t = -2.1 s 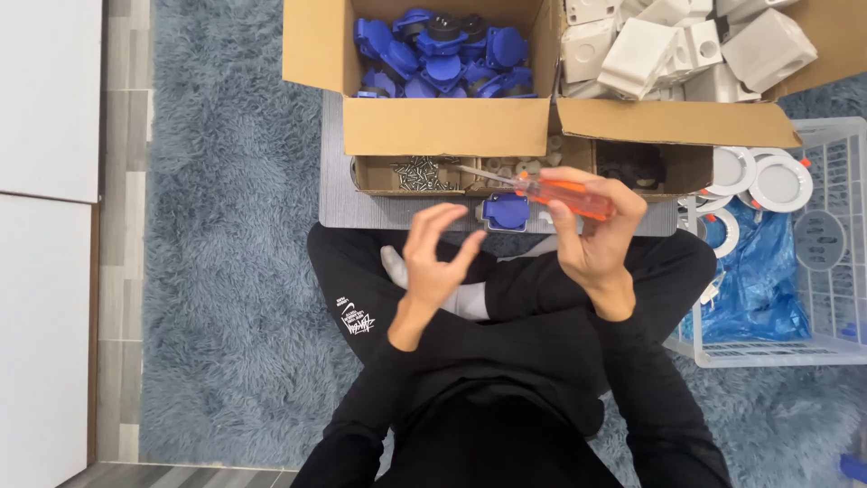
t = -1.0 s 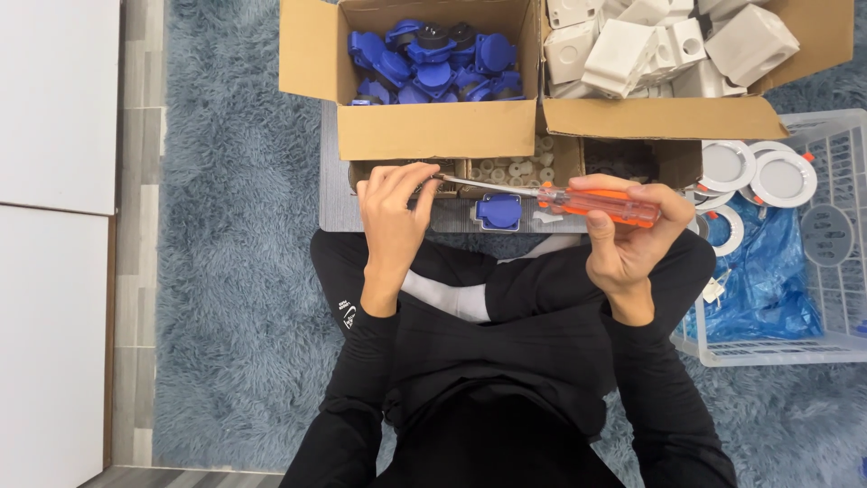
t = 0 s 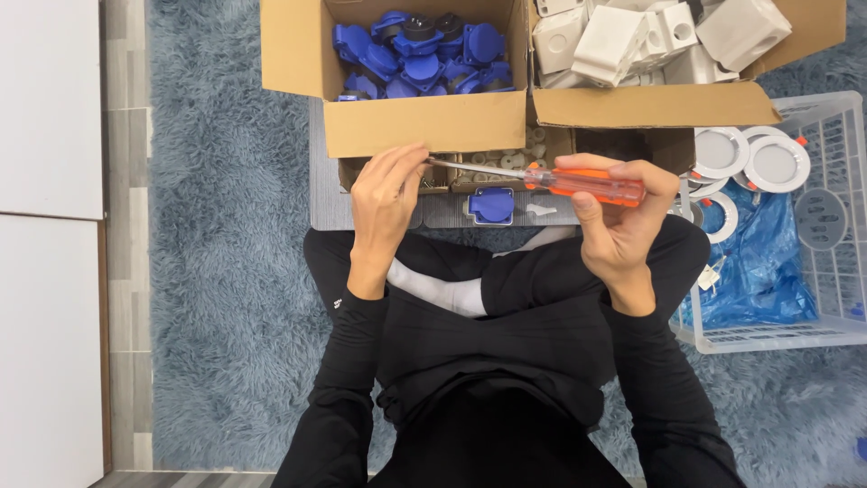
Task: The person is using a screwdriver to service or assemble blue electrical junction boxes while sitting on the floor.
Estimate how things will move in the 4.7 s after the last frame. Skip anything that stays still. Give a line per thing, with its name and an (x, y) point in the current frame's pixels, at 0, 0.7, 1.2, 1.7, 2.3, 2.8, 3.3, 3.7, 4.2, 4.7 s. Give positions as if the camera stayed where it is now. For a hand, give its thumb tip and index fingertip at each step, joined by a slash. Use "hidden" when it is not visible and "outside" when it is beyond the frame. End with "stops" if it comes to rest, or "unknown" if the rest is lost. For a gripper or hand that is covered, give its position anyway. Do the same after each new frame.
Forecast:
orange-handled screwdriver: (553, 180) (636, 186) (609, 180) (592, 175) (575, 166) (577, 163) (574, 171) (575, 160) (576, 162) (568, 168)
small silver screw: (425, 160) (496, 227) (521, 216) (519, 208) (520, 204) hidden hidden hidden hidden hidden
left hand: (428, 158)/(429, 153) (505, 241)/(499, 199) (492, 235)/(497, 207) (507, 235)/(498, 206) stops
right hand: (579, 188)/(610, 172) (658, 174)/(735, 128) (611, 175)/(669, 127) (592, 173)/(638, 126) (578, 170)/(607, 108) (550, 155)/(602, 97) (583, 189)/(580, 116) (553, 167)/(589, 102) (561, 190)/(583, 107) (546, 175)/(572, 112)

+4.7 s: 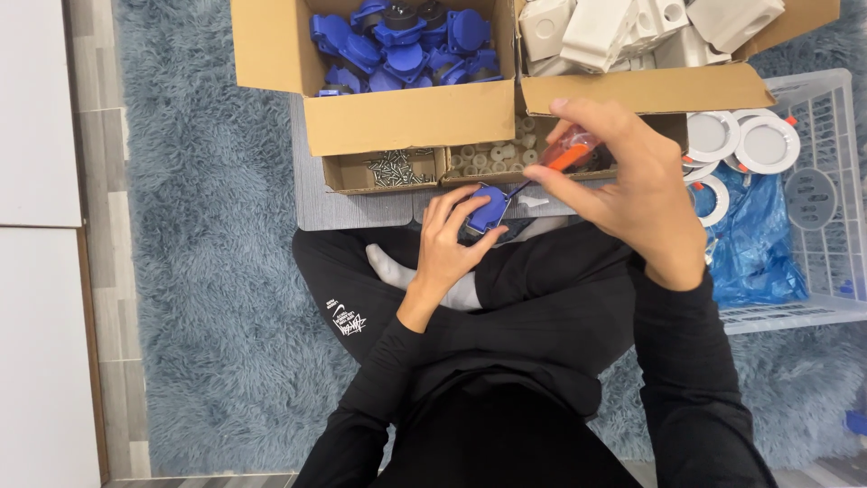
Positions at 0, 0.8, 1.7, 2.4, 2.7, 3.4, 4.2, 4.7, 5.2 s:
right hand: (535, 168)/(559, 102) (549, 190)/(545, 115) (560, 197)/(545, 122) (502, 167)/(558, 116) (572, 191)/(541, 124) (514, 159)/(556, 118) (539, 187)/(542, 112) (495, 163)/(548, 119) (558, 199)/(542, 130)

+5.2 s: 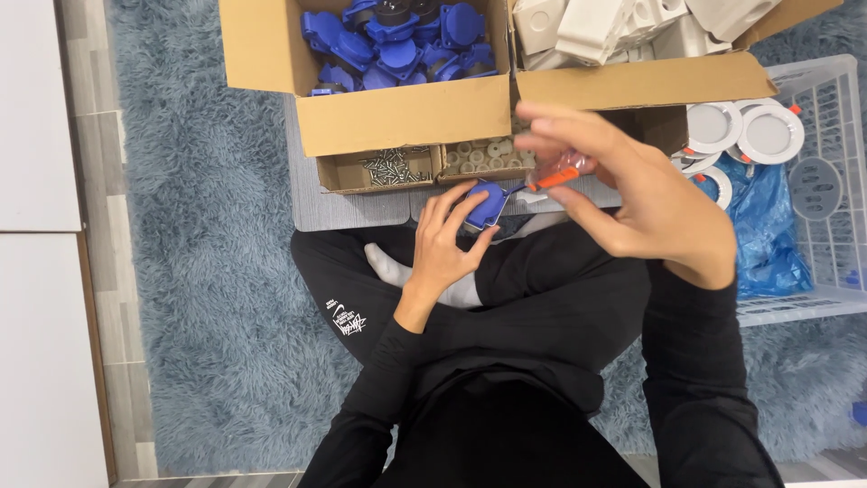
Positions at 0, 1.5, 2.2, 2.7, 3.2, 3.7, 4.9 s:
orange-handled screwdriver: (553, 174) (536, 145) (564, 155) (478, 159) (419, 162) (480, 174) (554, 196)
small silver screw: hidden hidden hidden hidden hidden (352, 167) (400, 202)
left hand: (492, 228)/(483, 193) (492, 224)/(482, 192) (491, 224)/(480, 193) (495, 228)/(482, 192) (492, 227)/(483, 203) (480, 246)/(458, 211) (414, 210)/(405, 188)
right hand: (555, 198)/(535, 128) (525, 151)/(535, 90) (568, 127)/(602, 84) (497, 158)/(523, 134) (423, 167)/(444, 147) (508, 176)/(538, 166) (603, 192)/(630, 179)

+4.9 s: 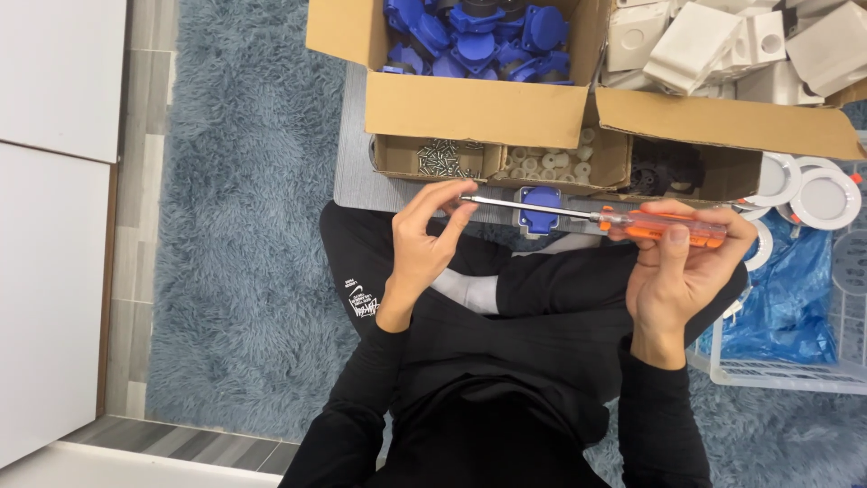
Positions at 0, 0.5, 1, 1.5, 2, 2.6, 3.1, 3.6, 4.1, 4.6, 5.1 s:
orange-handled screwdriver: (620, 221) (638, 232) (645, 238) (687, 223) (696, 193) (664, 178) (652, 176) (652, 185) (647, 193) stops
small silver screw: (463, 198) (476, 210) (489, 222) (538, 251) (583, 222) stops
left hand: (474, 208)/(471, 185) (481, 216)/(481, 202) (487, 228)/(490, 213) (545, 265)/(543, 236) (536, 240)/(551, 204) (550, 240)/(547, 209) stops
right hand: (676, 227)/(706, 219) (698, 237)/(734, 230) (688, 251)/(735, 236) (714, 215)/(790, 175) (701, 190)/(787, 140) (653, 177)/(724, 123) (632, 184)/(699, 115) (589, 180)/(681, 129) (633, 221)/(669, 133) (602, 167)/(697, 135) (640, 218)/(672, 128)

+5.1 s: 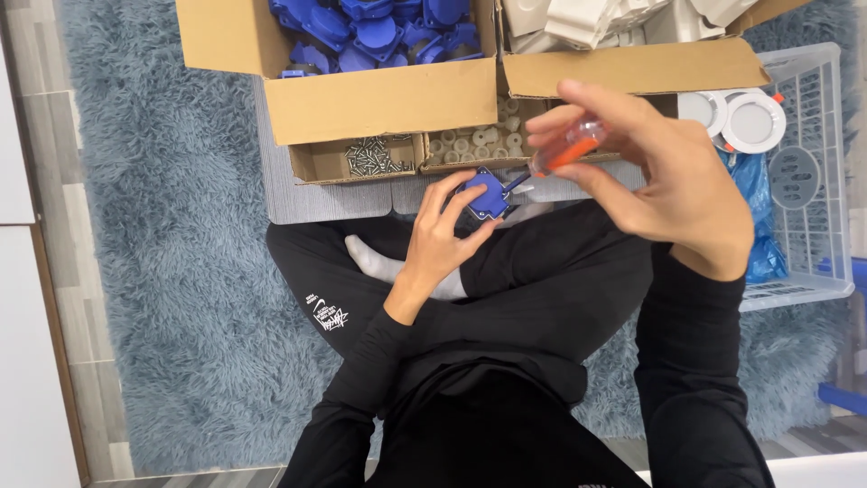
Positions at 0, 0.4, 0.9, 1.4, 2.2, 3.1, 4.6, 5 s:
orange-handled screwdriver: (555, 155) (561, 151) (556, 144) (558, 153) (552, 171) (564, 156) (547, 180) (544, 165)
right hand: (559, 183)/(563, 87) (532, 142)/(563, 85) (554, 174)/(555, 71) (522, 166)/(556, 87) (564, 187)/(536, 128) (528, 155)/(556, 105) (570, 193)/(534, 134) (537, 182)/(542, 119)

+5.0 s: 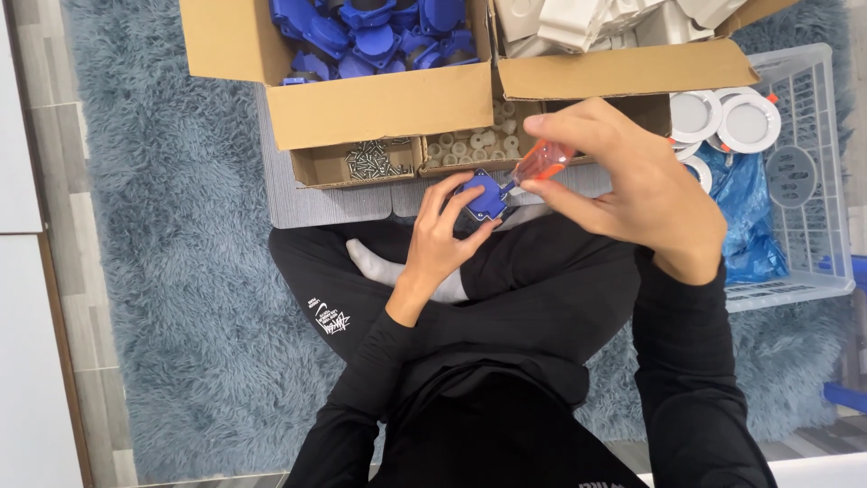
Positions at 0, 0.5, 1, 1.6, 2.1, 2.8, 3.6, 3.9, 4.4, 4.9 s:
orange-handled screwdriver: (536, 165) (541, 157) (543, 150) (545, 167) (542, 166) (471, 332) stops
white junction box with blue cover: (481, 198) (483, 198) (484, 198) (482, 198) (483, 197) (478, 199) (500, 243) (495, 233) (477, 242) (486, 246)
left hand: (495, 219)/(480, 189) (496, 220)/(480, 189) (494, 220)/(481, 191) (492, 220)/(479, 191) (492, 218)/(478, 189) (495, 213)/(479, 187) (499, 272)/(487, 222) (492, 273)/(468, 202) (459, 246)/(475, 210) (485, 279)/(475, 217)
right hand: (532, 183)/(535, 121) (520, 175)/(554, 112) (519, 167)/(565, 101) (545, 185)/(551, 134) (529, 170)/(559, 118) (471, 346)/(455, 324) (528, 223)/(504, 205) (506, 242)/(510, 201) (490, 264)/(493, 227) (512, 252)/(500, 201)

